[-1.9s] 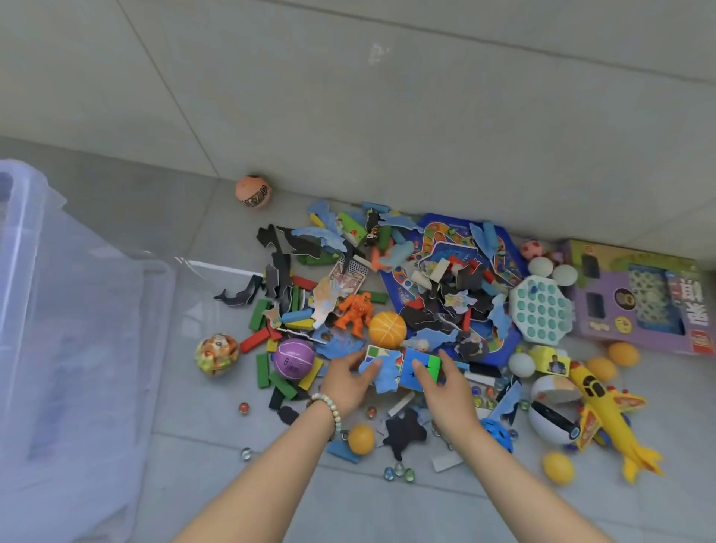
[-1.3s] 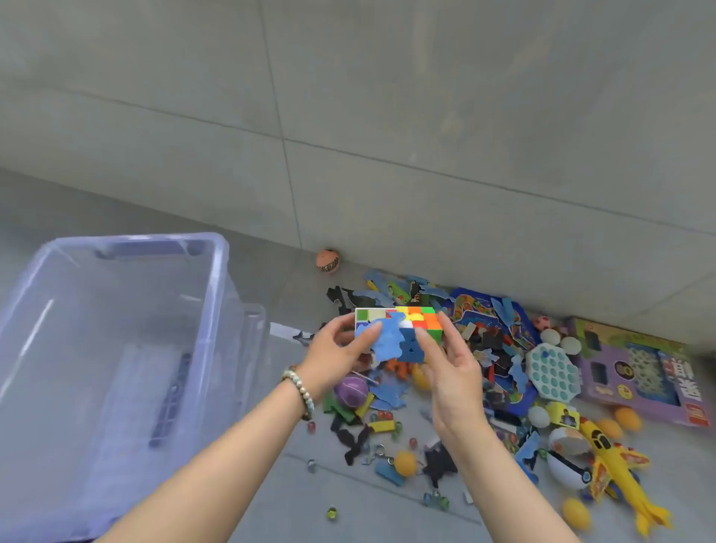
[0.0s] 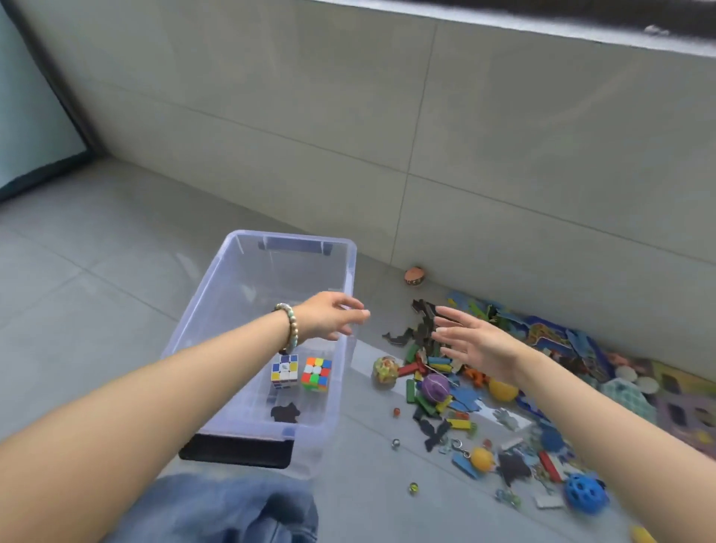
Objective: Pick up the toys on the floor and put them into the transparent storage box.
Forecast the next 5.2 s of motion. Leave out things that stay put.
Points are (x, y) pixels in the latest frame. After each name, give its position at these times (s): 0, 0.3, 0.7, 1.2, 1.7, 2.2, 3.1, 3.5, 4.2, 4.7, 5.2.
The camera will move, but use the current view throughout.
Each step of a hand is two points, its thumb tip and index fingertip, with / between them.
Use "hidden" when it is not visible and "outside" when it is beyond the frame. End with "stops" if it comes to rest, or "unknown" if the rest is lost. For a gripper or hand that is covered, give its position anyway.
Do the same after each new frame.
multicolored patterned ball: (386, 371) (385, 371) (383, 373) (410, 351) (262, 326) (315, 348) stops
purple ball: (435, 387) (435, 387) (438, 386) (450, 361) (301, 331) (259, 382) stops
orange mini basketball: (502, 390) (502, 390) (502, 390) (502, 390) (502, 390) (502, 390) (508, 397) (485, 365) (280, 339) stops
blue ball with holes: (585, 493) (585, 493) (585, 493) (585, 493) (585, 493) (585, 493) (579, 505) (535, 419) (298, 397) stops
left hand: (370, 311)/(366, 307) (448, 365)/(422, 346) (403, 364)/(375, 348) (432, 335)/(412, 340) (281, 322)/(269, 305) (426, 331)/(422, 303) (526, 408)/(511, 380) (511, 362)/(489, 356) (293, 319)/(281, 312) (468, 396)/(455, 379) (492, 464)/(493, 446)
right hand: (436, 335)/(431, 309) (479, 386)/(485, 369) (425, 382)/(437, 367) (456, 347)/(457, 343) (306, 326)/(313, 311) (480, 366)/(485, 344) (580, 496)/(582, 469) (558, 408)/(560, 403) (339, 347)/(337, 334) (519, 436)/(522, 423) (527, 472)/(538, 471)

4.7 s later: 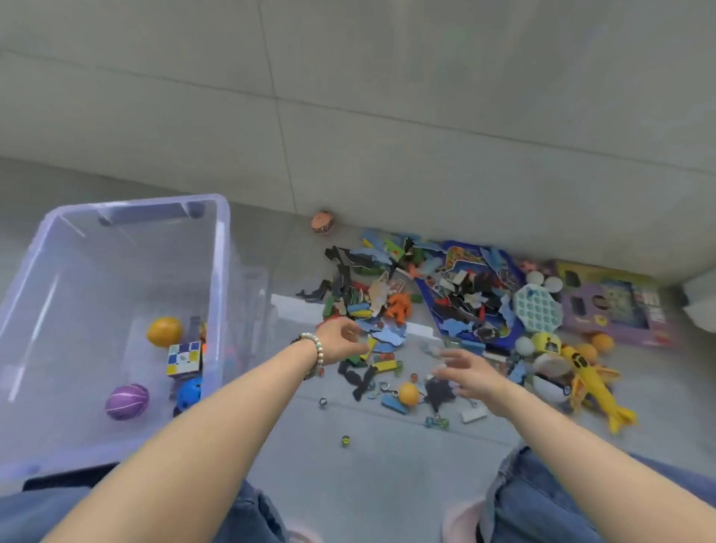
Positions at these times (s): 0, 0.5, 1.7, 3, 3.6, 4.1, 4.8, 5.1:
small orange ball: (408, 393) (410, 395) (394, 332) (170, 322) stops
black and blue turtle cutout: (439, 393) (439, 393) (417, 330) (145, 376) stops
round blue toy: (474, 358) (474, 358) (458, 344) (150, 350) stops
orange action figure: (398, 308) (398, 308) (398, 308) (398, 308) (398, 308) (399, 312) (390, 326) (392, 304)
green block: (349, 356) (349, 356) (349, 356) (349, 356) (352, 363) (350, 331) (360, 303) (357, 284)
white and tan animal cutout: (378, 294) (378, 294) (378, 294) (378, 294) (378, 294) (378, 294) (376, 300) (376, 277)
left hand: (373, 346)/(362, 329) (417, 398)/(418, 380) (430, 316)/(423, 321) (323, 292)/(325, 292) (358, 361)/(358, 348) (354, 308)/(360, 313) (381, 297)/(366, 291) (381, 280)/(372, 284)
right hand: (429, 371)/(435, 355) (448, 396)/(461, 391) (459, 333)/(466, 338) (397, 344)/(400, 338) (394, 367)/(396, 353) (399, 297)/(415, 294) (394, 295)/(393, 302) (398, 273)/(395, 285)

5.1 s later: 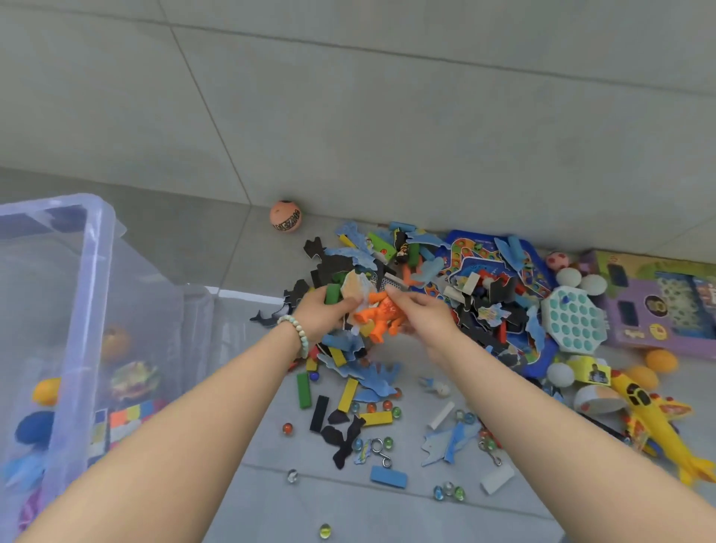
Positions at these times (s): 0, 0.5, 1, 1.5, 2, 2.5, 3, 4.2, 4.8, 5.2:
orange action figure: (380, 316) (150, 315) (20, 487) (20, 487) (20, 487) (20, 487) (20, 487) hidden hidden hidden
green block: (332, 294) (29, 315) (14, 523) (14, 523) (14, 523) (14, 523) (14, 523) hidden hidden hidden
white and tan animal cutout: (355, 289) (25, 313) (56, 435) (56, 435) (56, 435) (56, 435) (56, 435) hidden hidden hidden
handful of marbles and a die: hidden hidden hidden hidden hidden (279, 494) hidden hidden (443, 475) (491, 469)
left hand: (360, 299)/(347, 307) outside outside/(25, 367) outside/(317, 497) (307, 487)/(311, 457) (276, 485)/(289, 486) (239, 458)/(249, 465) (393, 453)/(404, 479) (447, 444)/(453, 469) (496, 443)/(512, 459)
right hand: (384, 287)/(381, 302) (2, 324)/(25, 341) (213, 379)/(230, 352) outside/(434, 486) outside/(328, 521) (319, 525)/(316, 512) (277, 435)/(271, 422) (432, 486)/(431, 474) (543, 489)/(547, 477) (556, 489)/(560, 481)

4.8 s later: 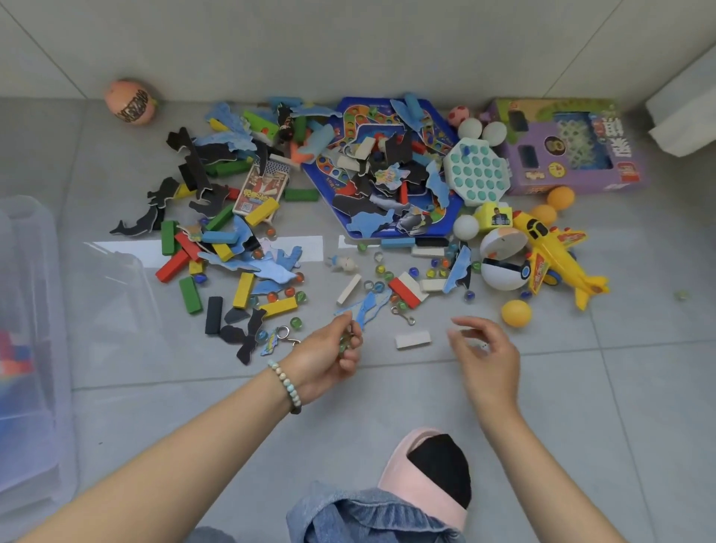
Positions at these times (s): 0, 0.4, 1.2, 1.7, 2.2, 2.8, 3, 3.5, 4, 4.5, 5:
handful of marbles and a die: (348, 339) (398, 325) (348, 320) (301, 313) (307, 308) (309, 339) (309, 375) (281, 390) (300, 364) hidden outside
red-orange marble: hidden hidden hidden hidden (381, 364) (381, 432) (381, 432) (360, 461) (256, 375) hidden hidden
left hand: (352, 311)/(356, 330) (402, 300)/(417, 309) (349, 289)/(364, 300) (305, 281)/(308, 299) (310, 277)/(329, 286) (317, 302)/(320, 320) (319, 335)/(320, 355) (292, 349)/(295, 369) (304, 329)/(326, 343) unknown
right hand: (449, 330)/(451, 319) (463, 330)/(467, 321) (357, 310)/(362, 292) (359, 282)/(363, 263) (365, 268)/(366, 258) (384, 400)/(388, 381) (403, 412)/(408, 395) (360, 462)/(353, 449) (275, 379)/(271, 355) outside outside

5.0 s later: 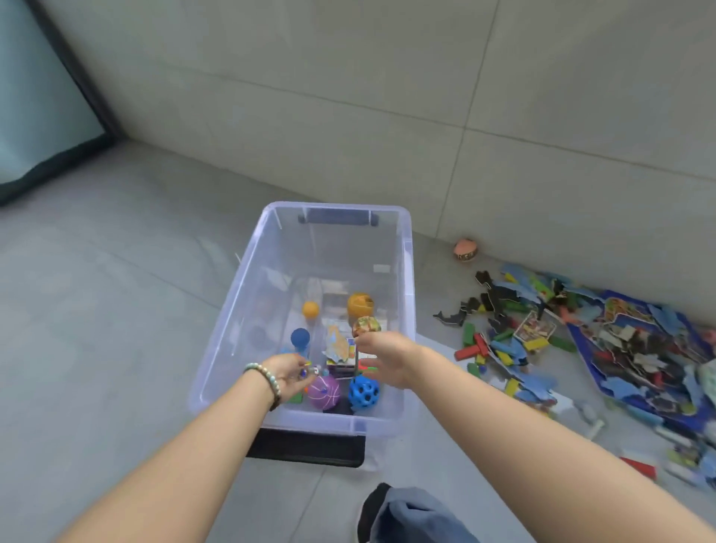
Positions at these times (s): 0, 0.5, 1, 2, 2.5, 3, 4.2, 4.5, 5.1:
handful of blocks and cutouts: hidden hidden hidden (511, 352) (519, 350) (536, 351) (508, 341) (491, 348) (489, 344)
yellow block: (537, 343) (537, 343) (537, 343) hidden hidden hidden hidden (515, 336) (493, 343)
red block: (467, 353) (467, 353) (467, 353) (467, 353) (467, 353) (467, 353) (467, 353) (467, 353) (482, 359)
left hand: (306, 364)/(315, 360) (439, 283)/(443, 282) (503, 337)/(468, 348) (502, 344)/(506, 344) (506, 345)/(515, 344) (517, 341)/(528, 348) (500, 320)/(518, 334) (488, 334)/(492, 339) (485, 330)/(494, 338)
right hand: (354, 343)/(357, 341) (499, 305)/(487, 292) (548, 354)/(554, 353) (513, 338)/(511, 339) (517, 342)/(517, 339) (533, 343)/(535, 340) (534, 317)/(516, 325) (515, 336)/(516, 325) (505, 329)/(499, 333)

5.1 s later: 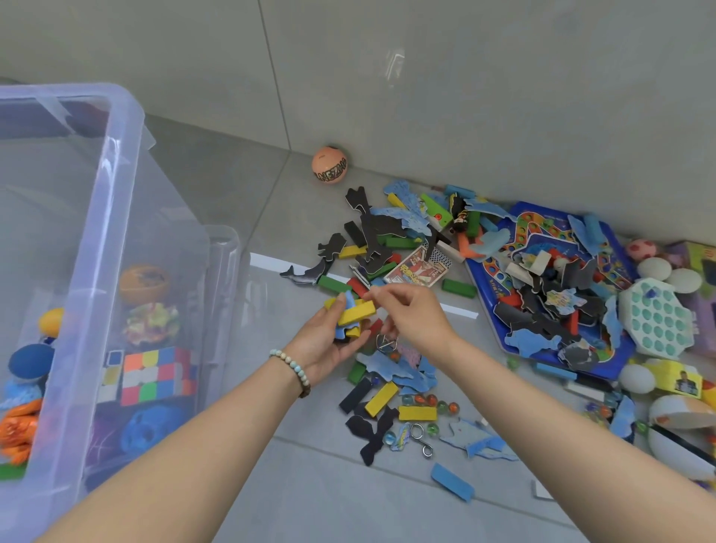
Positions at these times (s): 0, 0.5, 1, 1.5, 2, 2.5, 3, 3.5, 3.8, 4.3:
handful of blocks and cutouts: (349, 317) (318, 327) (336, 320) (341, 315) (334, 332) (334, 319) (52, 286) (9, 422) stops
yellow block: (357, 312) (327, 323) (344, 314) (354, 308) (349, 330) (347, 319) outside hidden hidden hidden
red block: (370, 333) (368, 338) (377, 295) (349, 317) (343, 339) (341, 330) outside hidden hidden hidden
left hand: (346, 293)/(362, 302) (313, 304)/(321, 312) (329, 296)/(339, 302) (340, 290)/(348, 303) (336, 311)/(343, 323) (334, 297)/(341, 315) outside outside (271, 286)/(291, 285) (374, 360)/(343, 341)
right hand: (372, 290)/(364, 296) (366, 332)/(369, 326) (382, 297)/(382, 306) (383, 332)/(392, 328) (389, 372)/(396, 360) (400, 353)/(406, 352) outside (116, 341)/(147, 330) (470, 364)/(459, 347) (424, 363)/(451, 348)

